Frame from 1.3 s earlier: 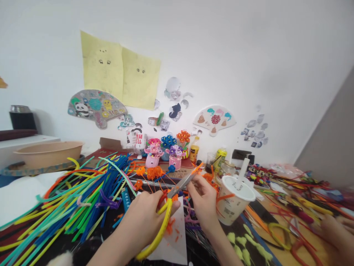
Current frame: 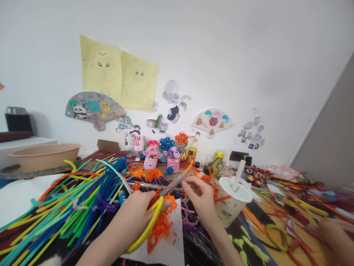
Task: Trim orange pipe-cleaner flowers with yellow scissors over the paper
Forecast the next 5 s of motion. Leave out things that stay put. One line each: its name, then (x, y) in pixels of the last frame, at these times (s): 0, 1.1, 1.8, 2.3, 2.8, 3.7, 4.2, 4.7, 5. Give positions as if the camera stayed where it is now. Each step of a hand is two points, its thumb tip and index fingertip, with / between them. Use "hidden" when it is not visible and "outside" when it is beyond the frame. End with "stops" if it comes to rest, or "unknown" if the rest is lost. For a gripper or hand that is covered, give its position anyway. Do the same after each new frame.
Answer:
left hand: (166, 201)/(153, 216) (165, 200)/(155, 203) (169, 201)/(157, 210) (168, 201)/(156, 212) (164, 203)/(155, 213) (165, 205)/(156, 207) (169, 203)/(157, 210) (165, 202)/(155, 214) (165, 207)/(156, 210)

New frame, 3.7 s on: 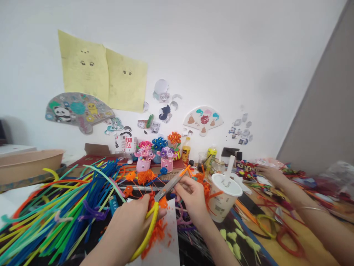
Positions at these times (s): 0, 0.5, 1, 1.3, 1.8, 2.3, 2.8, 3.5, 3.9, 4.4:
left hand: (158, 208)/(149, 212) (161, 206)/(150, 214) (158, 205)/(147, 219) (158, 211)/(149, 215) (160, 207)/(150, 213) (158, 207)/(145, 210) (159, 205)/(146, 213) (159, 208)/(148, 211) stops

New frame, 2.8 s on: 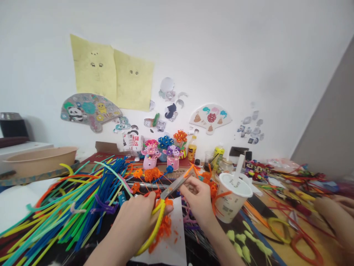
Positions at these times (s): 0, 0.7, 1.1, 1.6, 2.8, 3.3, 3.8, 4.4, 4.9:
left hand: (166, 202)/(154, 209) (166, 204)/(155, 207) (166, 206)/(156, 209) (166, 205)/(156, 209) (168, 206)/(157, 211) (170, 206)/(159, 211) (167, 206)/(159, 212) (170, 207)/(162, 214) (171, 206)/(162, 216)

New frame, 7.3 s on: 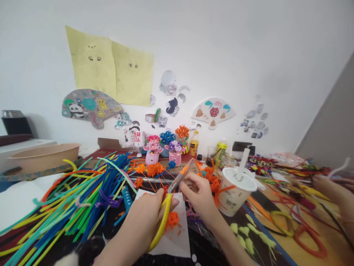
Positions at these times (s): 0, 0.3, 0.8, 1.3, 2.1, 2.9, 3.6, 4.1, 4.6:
yellow-handled scissors: (170, 192) (169, 190) (154, 180) (143, 182) (148, 189) (145, 175) (171, 168) (161, 169) (154, 173)
orange pipe-cleaner flower: (177, 188) (178, 186) (187, 193) (190, 190) (189, 190) (183, 194) (187, 202) (177, 197) (173, 196)
left hand: (173, 198)/(165, 205) (171, 198)/(165, 205) (155, 187)/(146, 189) (132, 182)/(144, 173) (132, 185)/(147, 185) (153, 181)/(147, 185) (185, 171)/(177, 180) (176, 166)/(167, 180) (172, 167)/(164, 186)
right hand: (180, 183)/(180, 189) (179, 181)/(181, 187) (187, 172)/(187, 178) (194, 168)/(193, 175) (196, 168)/(193, 171) (184, 171)/(182, 180) (180, 178)/(178, 187) (175, 190)/(177, 193) (173, 194)/(174, 198)

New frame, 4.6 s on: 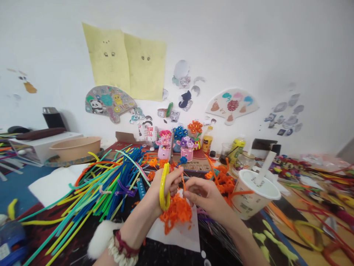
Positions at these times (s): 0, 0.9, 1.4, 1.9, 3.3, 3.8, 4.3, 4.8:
yellow-handled scissors: (166, 170) (173, 168) (183, 182) (185, 182) stops
orange pipe-cleaner flower: (184, 194) (186, 198) (203, 173) (201, 173) (199, 173) stops
left hand: (184, 165)/(175, 183) (185, 170)/(182, 180) (190, 187)/(177, 192) (191, 188)/(178, 195) (190, 190)/(182, 197) (191, 191)/(180, 195) (191, 189)/(181, 198) (194, 188)/(183, 196)
right hand: (184, 193)/(185, 196) (188, 188)/(190, 190) (203, 170)/(203, 174) (201, 172)/(200, 175) (200, 172)/(196, 171) (199, 172)/(195, 173) (199, 172)/(196, 175) (196, 174)/(192, 173)

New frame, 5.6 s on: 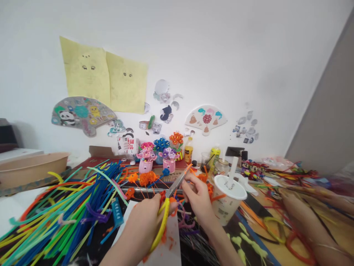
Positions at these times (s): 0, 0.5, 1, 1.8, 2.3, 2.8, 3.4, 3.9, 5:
orange pipe-cleaner flower: (179, 189) (178, 193) (177, 198) (179, 191) (178, 192) (178, 191) (179, 191) (178, 192) (177, 198)
left hand: (171, 202)/(162, 213) (172, 202)/(163, 212) (173, 198)/(162, 213) (176, 202)/(168, 215) (175, 202)/(167, 213) (174, 205)/(169, 217) (175, 203)/(168, 216) (174, 201)/(166, 212) (173, 205)/(165, 218)
right hand: (180, 180)/(180, 186) (179, 181)/(182, 189) (178, 183)/(180, 190) (180, 182)/(182, 190) (179, 183)/(181, 190) (179, 183)/(182, 191) (180, 182)/(181, 188) (179, 184)/(180, 192) (179, 186)/(180, 194)

